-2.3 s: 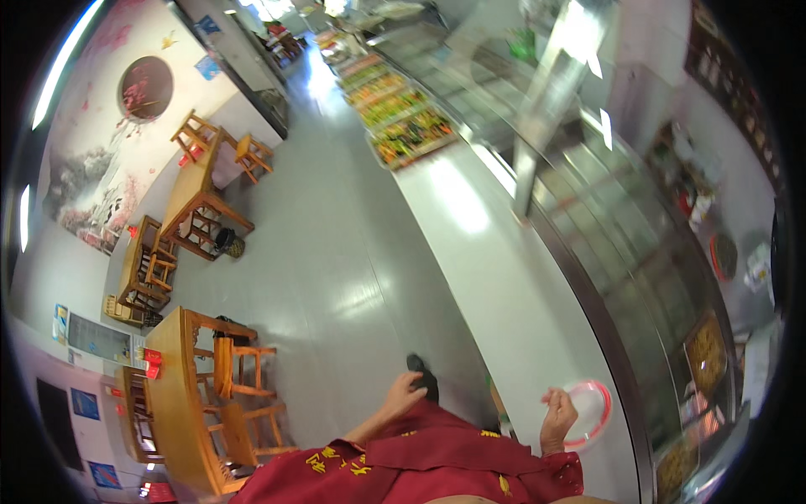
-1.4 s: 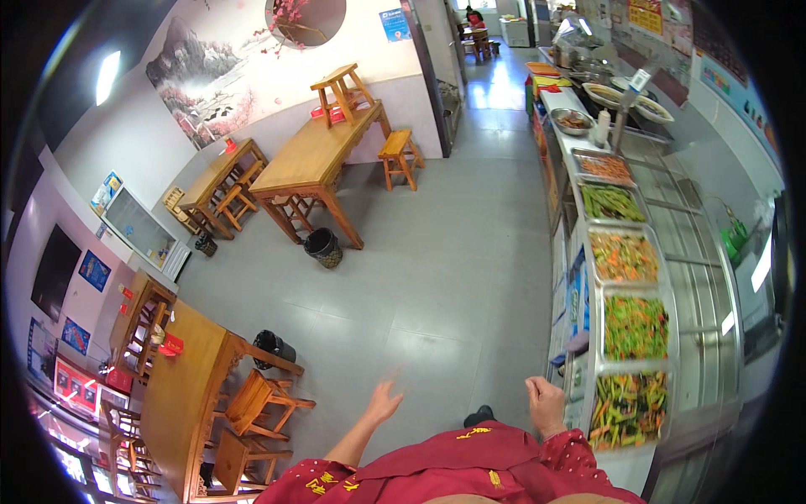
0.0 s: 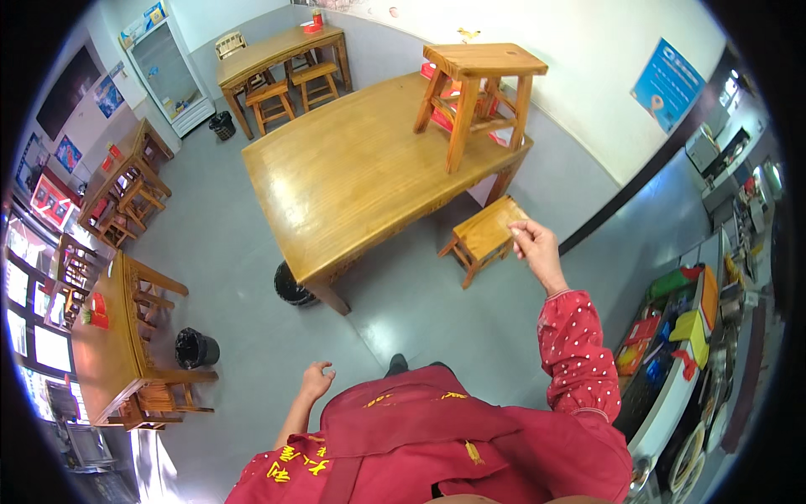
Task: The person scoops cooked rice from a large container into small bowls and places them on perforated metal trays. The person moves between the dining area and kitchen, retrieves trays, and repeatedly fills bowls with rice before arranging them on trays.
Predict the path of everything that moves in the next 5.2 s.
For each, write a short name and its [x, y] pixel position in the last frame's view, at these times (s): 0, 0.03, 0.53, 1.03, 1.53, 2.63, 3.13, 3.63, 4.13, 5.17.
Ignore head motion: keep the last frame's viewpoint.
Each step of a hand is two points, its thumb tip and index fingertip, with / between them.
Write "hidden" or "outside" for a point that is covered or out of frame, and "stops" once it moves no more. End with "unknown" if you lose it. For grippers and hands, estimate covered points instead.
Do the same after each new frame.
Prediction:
wooden stool: [481, 91] [481, 91] [481, 89] [505, 145] [461, 285] [418, 262] hidden hidden hidden hidden
left hand: [335, 375]/[331, 367] [337, 370]/[333, 361] [341, 337]/[336, 336] [329, 261]/[326, 254] [378, 242]/[377, 216] [373, 244]/[368, 220] [538, 267]/[531, 269] [600, 242]/[596, 241] [662, 212]/[661, 210] [677, 174]/[676, 175]
right hand: [515, 229]/[509, 230] [515, 211]/[510, 211] [502, 63]/[498, 76] [535, 124]/[532, 127] [478, 288]/[477, 290] [517, 338]/[512, 341] [517, 418]/[515, 425] [650, 315]/[647, 319] [665, 295]/[661, 297] [701, 234]/[700, 235]

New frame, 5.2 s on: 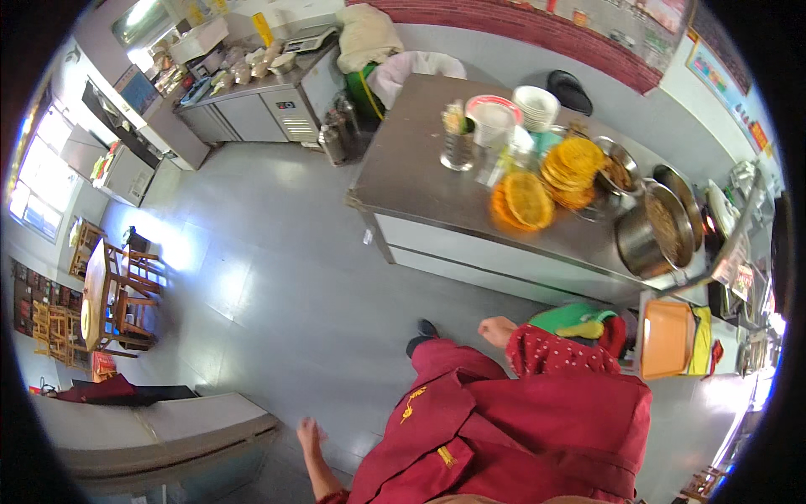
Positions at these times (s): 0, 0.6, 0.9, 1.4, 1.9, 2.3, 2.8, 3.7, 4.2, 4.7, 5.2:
metal bowl of rice: [282, 63] [282, 63] [282, 63] [282, 63] [282, 63] [289, 64] [278, 64] [246, 46] stops
left hand: [316, 421]/[312, 416] [277, 363]/[279, 369] [221, 309]/[224, 312] [184, 213]/[186, 215] [179, 184]/[180, 188] [199, 121]/[201, 124] [202, 130]/[203, 133] [189, 141]/[191, 144] [189, 130]/[190, 134] [205, 80]/[208, 79] [211, 68]/[213, 71]
right hand: [482, 331]/[480, 331] [309, 216]/[310, 217] [287, 194]/[289, 196] [269, 149]/[272, 147] [279, 80]/[281, 82] [289, 78]/[294, 80] [277, 82]/[281, 83] [251, 51]/[253, 53] [253, 55]/[258, 57] [242, 64]/[245, 63] [222, 68]/[225, 65]

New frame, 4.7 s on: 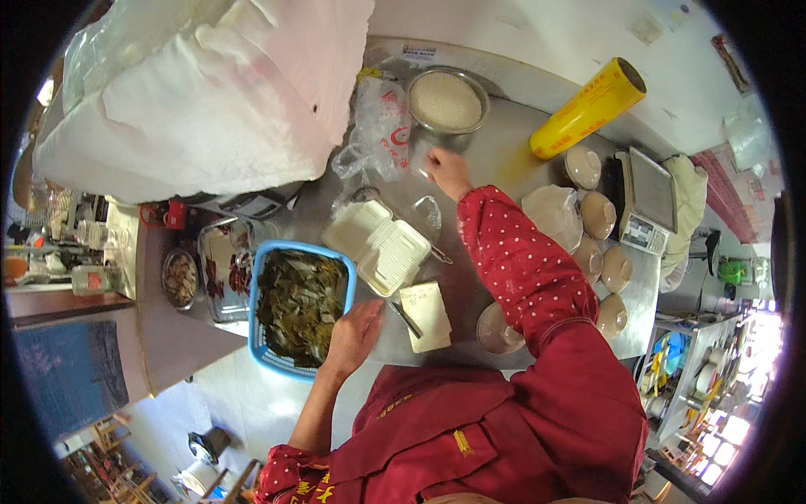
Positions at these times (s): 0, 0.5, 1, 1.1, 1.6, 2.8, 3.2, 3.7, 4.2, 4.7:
clear plastic bag with red print: [375, 132] [340, 174] [320, 196] [298, 232] [289, 308] [286, 312] [308, 327] [384, 400] [420, 418] [423, 416]
white clamshell takeout box: [377, 246] [377, 246] [377, 246] [377, 246] [377, 246] [371, 232] [356, 219] [363, 219] stops
left hand: [380, 320]/[378, 304] [330, 217]/[314, 203] [296, 211]/[300, 206] [280, 228]/[285, 223] [283, 300]/[286, 294] [289, 307]/[289, 298] [311, 322]/[306, 310] [398, 389]/[381, 376] [432, 414]/[414, 405] [431, 413]/[418, 405]
right hand: [424, 165]/[428, 159] [337, 175]/[333, 151] [373, 215]/[357, 208] [397, 188]/[389, 180] [356, 176]/[359, 162] [384, 213]/[410, 180] [375, 246]/[399, 217] [583, 221]/[577, 213] [585, 139]/[580, 129] [592, 121]/[587, 120]

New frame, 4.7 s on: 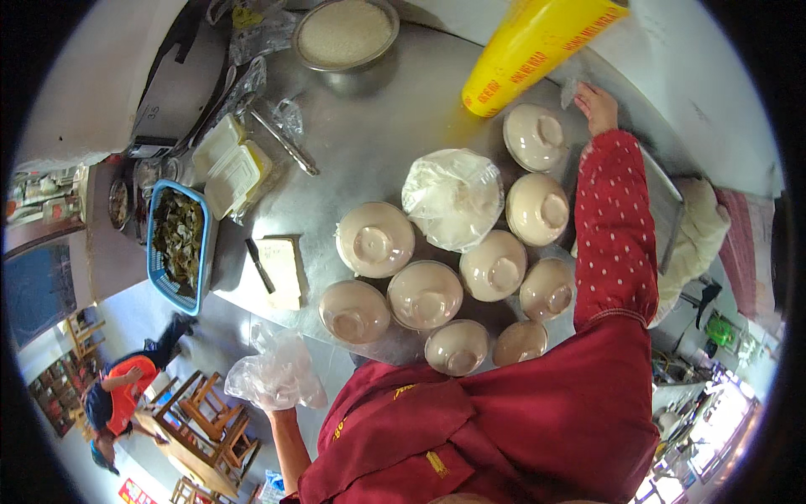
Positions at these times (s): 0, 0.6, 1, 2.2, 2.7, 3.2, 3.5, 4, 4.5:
clear plastic bag with red print: [275, 372] [284, 395] [205, 423] [144, 405] [146, 402] [166, 360] [180, 354] [167, 365] [167, 365]
scrap of clear plastic film: [572, 91] [210, 442] hidden hidden hidden hidden hidden hidden hidden
left hand: [278, 372]/[273, 359] [277, 376]/[275, 363] [198, 430]/[198, 417] [142, 406]/[143, 402] [142, 404]/[147, 404] [161, 425]/[159, 428] [161, 427]/[159, 431] [163, 426]/[160, 429] [167, 416]/[165, 422]
right hand: [581, 87]/[577, 85] [270, 416]/[246, 387] [210, 426]/[195, 424] [142, 408]/[143, 410] [144, 404]/[145, 401] [166, 363]/[164, 361] [181, 357]/[179, 356] [160, 371]/[158, 369] [137, 336]/[138, 331]

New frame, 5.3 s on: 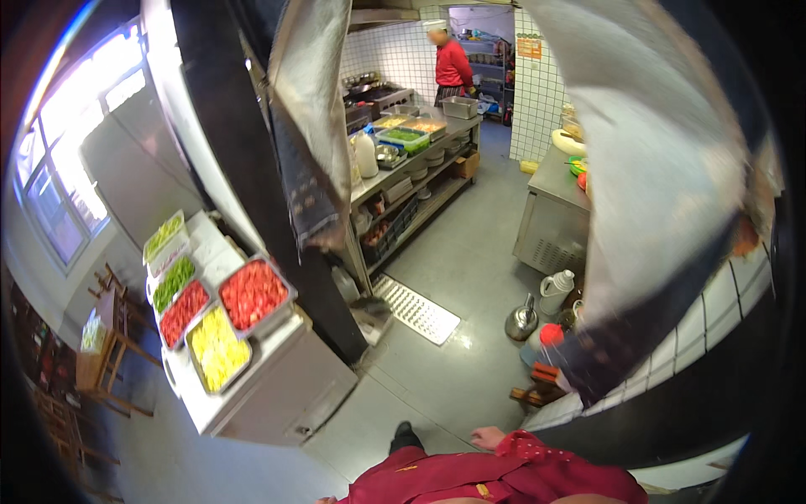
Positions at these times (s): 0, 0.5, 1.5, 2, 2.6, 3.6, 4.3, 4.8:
left hand: [338, 492]/[332, 497] [410, 293]/[410, 294] [483, 161]/[483, 161] [479, 123]/[478, 123] [472, 113]/[468, 115] [479, 98]/[478, 99] [466, 98]/[465, 100] [466, 88]/[465, 90]
right hand: [470, 443]/[470, 435] [512, 402]/[515, 403] [521, 175]/[521, 175] [516, 126]/[515, 125] [527, 127]/[527, 128] [498, 97]/[498, 98] [488, 88]/[488, 89] [481, 82]/[481, 84]

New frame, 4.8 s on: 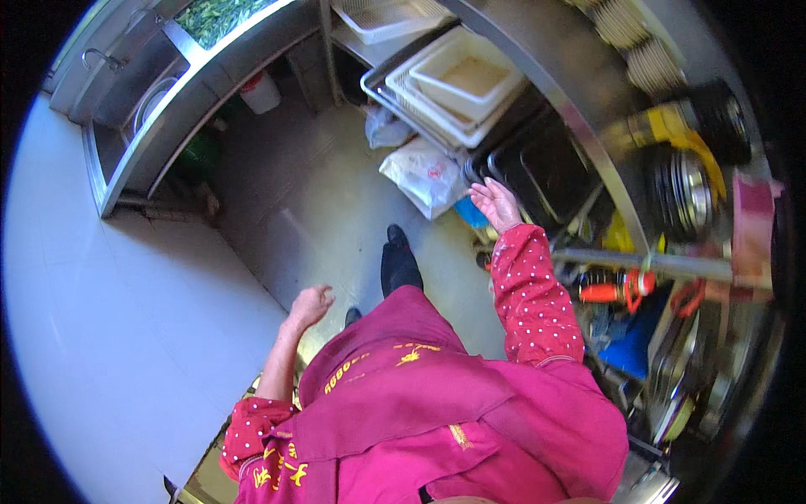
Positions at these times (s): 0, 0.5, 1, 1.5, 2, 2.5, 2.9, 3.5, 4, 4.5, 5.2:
perforated metal tray: [401, 103] [401, 103] [416, 104] [369, 142] [358, 221] [383, 311] [384, 341] [304, 439] [308, 484] outside outside
stack of white plastic baskets: [458, 82] [458, 93] [467, 103] [464, 88] [507, 79] [507, 79] [507, 79] hidden hidden hidden hidden
left hand: [333, 297]/[330, 287] [412, 170]/[408, 172] [417, 149]/[414, 152] [314, 241]/[314, 234] [340, 323]/[329, 306] [406, 359]/[403, 359] [426, 378]/[422, 377] [333, 457]/[332, 456] [330, 493]/[332, 495] outside outside
right hand: [486, 179]/[480, 179] [474, 147]/[471, 145] [516, 152]/[514, 147] [514, 137]/[512, 133] [464, 164]/[463, 166] [418, 258]/[416, 256] [424, 273]/[419, 280] [329, 366]/[327, 363] [327, 420]/[321, 418] [344, 502]/[345, 502] outside

